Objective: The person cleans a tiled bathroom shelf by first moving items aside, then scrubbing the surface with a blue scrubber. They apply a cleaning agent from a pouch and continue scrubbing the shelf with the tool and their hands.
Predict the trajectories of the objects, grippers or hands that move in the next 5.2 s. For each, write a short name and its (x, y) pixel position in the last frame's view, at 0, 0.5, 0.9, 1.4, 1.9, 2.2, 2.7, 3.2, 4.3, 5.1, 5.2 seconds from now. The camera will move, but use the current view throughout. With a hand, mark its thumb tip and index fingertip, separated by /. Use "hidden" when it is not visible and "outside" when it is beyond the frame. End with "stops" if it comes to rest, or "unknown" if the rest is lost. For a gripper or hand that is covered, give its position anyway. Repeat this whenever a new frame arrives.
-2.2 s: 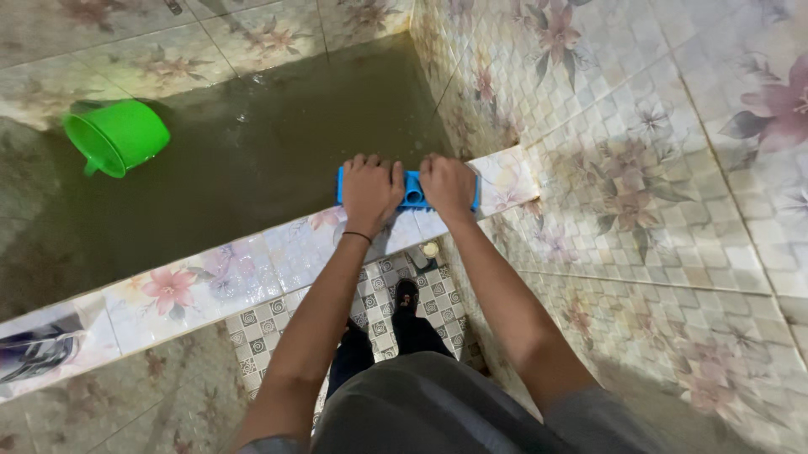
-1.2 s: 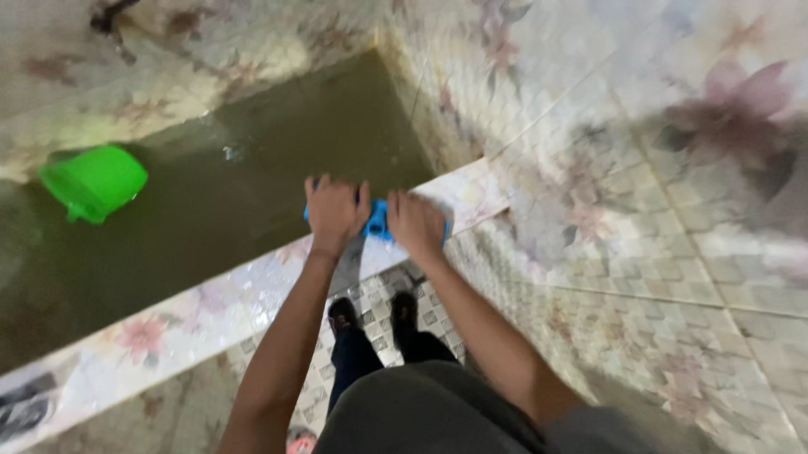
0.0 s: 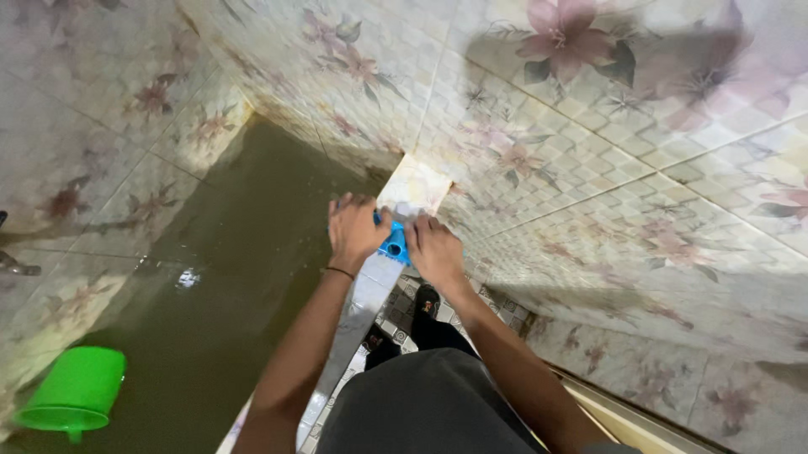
blue scrub brush head: (395, 240) (410, 215) (406, 210) (382, 209) (386, 257) (371, 216) (392, 219) (392, 246) (375, 252) (366, 274) (363, 260)
left hand: (385, 203)/(373, 201) (397, 179)/(379, 169) (384, 180)/(366, 176) (356, 181)/(339, 179) (362, 238)/(344, 237) (348, 200)/(334, 203) (377, 220)/(360, 215) (378, 246)/(363, 251) (347, 251)/(338, 259) (338, 279)/(330, 292) (333, 267)/(329, 276)
right hand: (408, 226)/(416, 222) (422, 245)/(418, 197) (413, 233)/(415, 204) (398, 237)/(393, 212) (410, 280)/(395, 249) (404, 234)/(394, 196) (429, 221)/(412, 190) (425, 250)/(406, 214) (395, 261)/(379, 229) (389, 284)/(368, 248) (381, 271)/(363, 235)

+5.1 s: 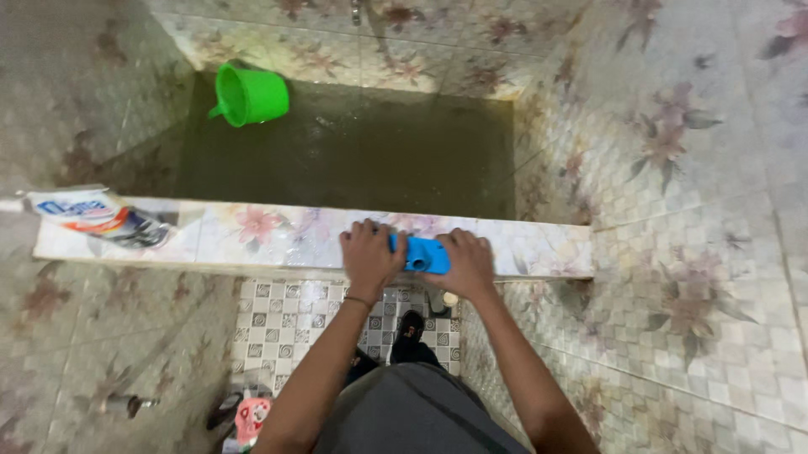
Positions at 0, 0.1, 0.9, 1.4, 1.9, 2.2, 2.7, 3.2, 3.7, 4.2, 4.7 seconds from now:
blue scrub brush head: (419, 255) (429, 244) (390, 226) (401, 234) (409, 251) (398, 216) (389, 232) (347, 247) (302, 244) (299, 221) (310, 217)
left hand: (403, 235)/(386, 235) (411, 224)/(399, 226) (374, 203)/(358, 206) (382, 212)/(369, 217) (390, 229)/(380, 231) (379, 193)/(366, 195) (368, 211)/(357, 213) (325, 224)/(315, 227) (283, 222)/(274, 222) (278, 199)/(269, 204) (289, 194)/(280, 199)
right hand: (422, 279)/(438, 243) (428, 266)/(447, 231) (390, 245)/(414, 210) (398, 256)/(423, 223) (406, 272)/(430, 240) (395, 237)/(422, 209) (389, 254)/(411, 223) (353, 269)/(373, 233) (311, 267)/(332, 229) (304, 247)/(331, 210) (310, 240)/(337, 206)

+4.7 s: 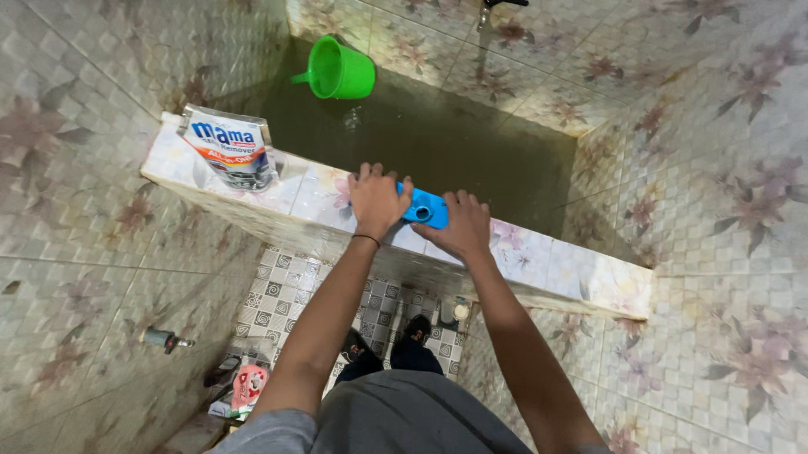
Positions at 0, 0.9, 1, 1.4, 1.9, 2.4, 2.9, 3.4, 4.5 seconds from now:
blue scrub brush head: (423, 207) (359, 229) (359, 220) (356, 223) (353, 224) (362, 217) (351, 227) (431, 246) (431, 246)
Mama stain remover pouch: (231, 149) (231, 149) (231, 149) (231, 149) (197, 196) (198, 192) (295, 140) (278, 176) (288, 180)
left hand: (408, 180)/(392, 183) (333, 201)/(321, 202) (332, 196)/(322, 201) (326, 198)/(315, 204) (315, 205)/(303, 214) (319, 210)/(304, 200) (280, 210)/(276, 200) (254, 230)/(214, 225) (270, 220)/(227, 241)
right hand: (414, 229)/(444, 204) (353, 251)/(377, 216) (351, 243)/(376, 210) (351, 216)/(349, 198) (188, 194)/(211, 184) (201, 173)/(192, 165) (276, 97)/(273, 98) (262, 154)/(258, 149) (266, 159)/(269, 156)

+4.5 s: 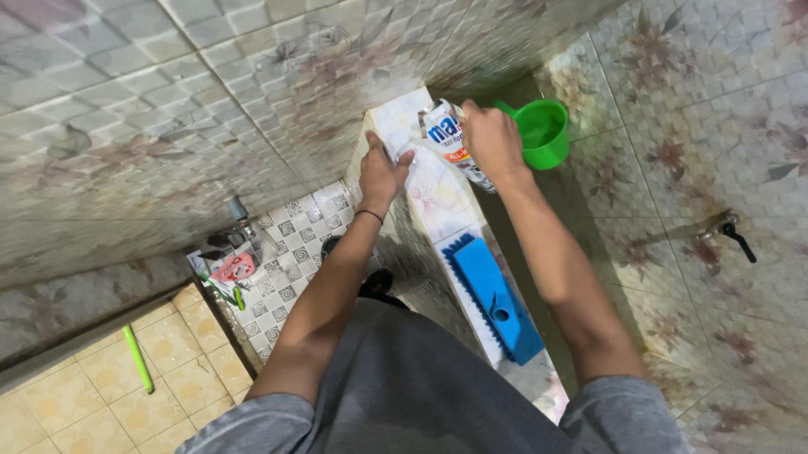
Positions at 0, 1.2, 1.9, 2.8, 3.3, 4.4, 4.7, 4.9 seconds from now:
Mama stain remover pouch: (452, 143) (451, 144) (472, 165) (476, 173) (498, 167) (589, 298) (584, 327) (574, 353)
left hand: (412, 155)/(366, 133) (419, 153)/(372, 133) (456, 178)/(450, 154) (474, 186)/(476, 175) (485, 193)/(483, 163) (413, 189)/(408, 149) (427, 213)/(430, 175) (420, 207)/(430, 175)
right hand: (469, 121)/(472, 120) (463, 123)/(465, 123) (479, 132)/(491, 144) (485, 138)/(495, 149) (530, 136)/(523, 136) (647, 317)/(646, 307) (642, 352)/(638, 339) (635, 380)/(631, 369)

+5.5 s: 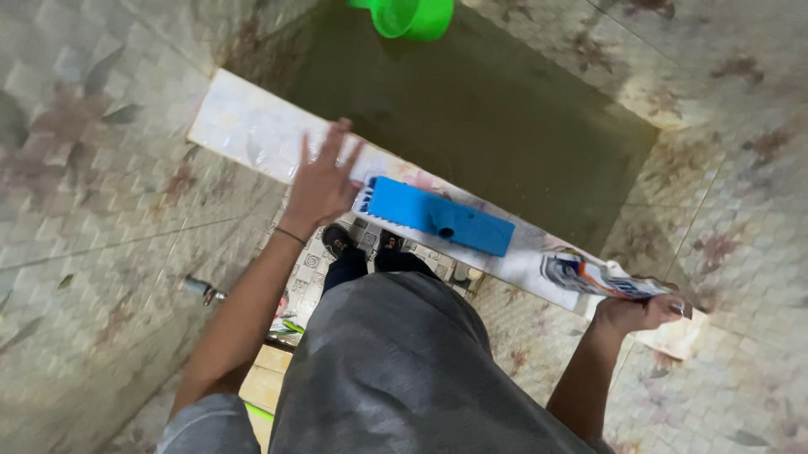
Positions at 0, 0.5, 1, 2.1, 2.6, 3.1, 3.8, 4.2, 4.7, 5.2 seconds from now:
blue scrub brush head: (439, 217) (439, 217) (439, 217) (439, 217) (439, 217) (439, 217) (439, 217) (486, 230) (492, 229) (518, 231)
Mama stain remover pouch: (606, 279) (615, 295) (631, 293) (630, 265) (648, 303) (629, 295) (529, 291) (484, 274) (483, 274) (509, 277)
left hand: (362, 185)/(357, 140) (375, 203)/(364, 156) (356, 182)/(335, 144) (314, 147)/(280, 111) (288, 116)/(247, 83) (321, 146)/(299, 100) (395, 191)/(390, 153) (405, 210)/(414, 177) (421, 209)/(431, 178) (438, 204)/(438, 165)
right hand: (679, 296)/(676, 295) (685, 321)/(664, 301) (681, 315)/(656, 293) (703, 274)/(711, 270) (716, 321)/(724, 321) (692, 315)/(697, 317) (547, 268)/(541, 248) (486, 239)/(504, 210) (492, 238)/(503, 217) (520, 248)/(529, 229)

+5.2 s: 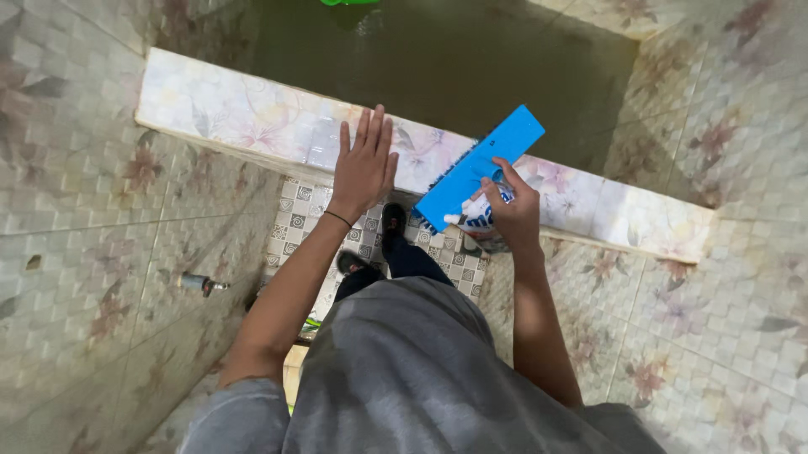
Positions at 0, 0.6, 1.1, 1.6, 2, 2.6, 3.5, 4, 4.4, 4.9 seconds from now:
blue scrub brush head: (480, 168) (497, 166) stops
Mama stain remover pouch: (484, 216) (551, 244) (614, 217) (640, 224) (652, 234) (649, 231) (629, 230) (637, 233) (630, 230) (642, 231)
left hand: (397, 161)/(390, 124) (431, 155)/(430, 122) (446, 161)/(445, 128) (453, 157)/(453, 124) (463, 154)/(464, 121) (579, 204)/(585, 193) (594, 221)/(600, 207) (594, 225)/(598, 209) (577, 228)/(572, 197) (573, 228)/(572, 198)
right hand: (485, 184)/(493, 164) (580, 213)/(567, 209) (643, 193)/(641, 202) (649, 194)/(656, 207) (669, 205)/(673, 223) (659, 204)/(665, 210) (639, 206)/(643, 205) (637, 210)/(643, 206) (635, 210)/(640, 208) (660, 207)/(667, 211)

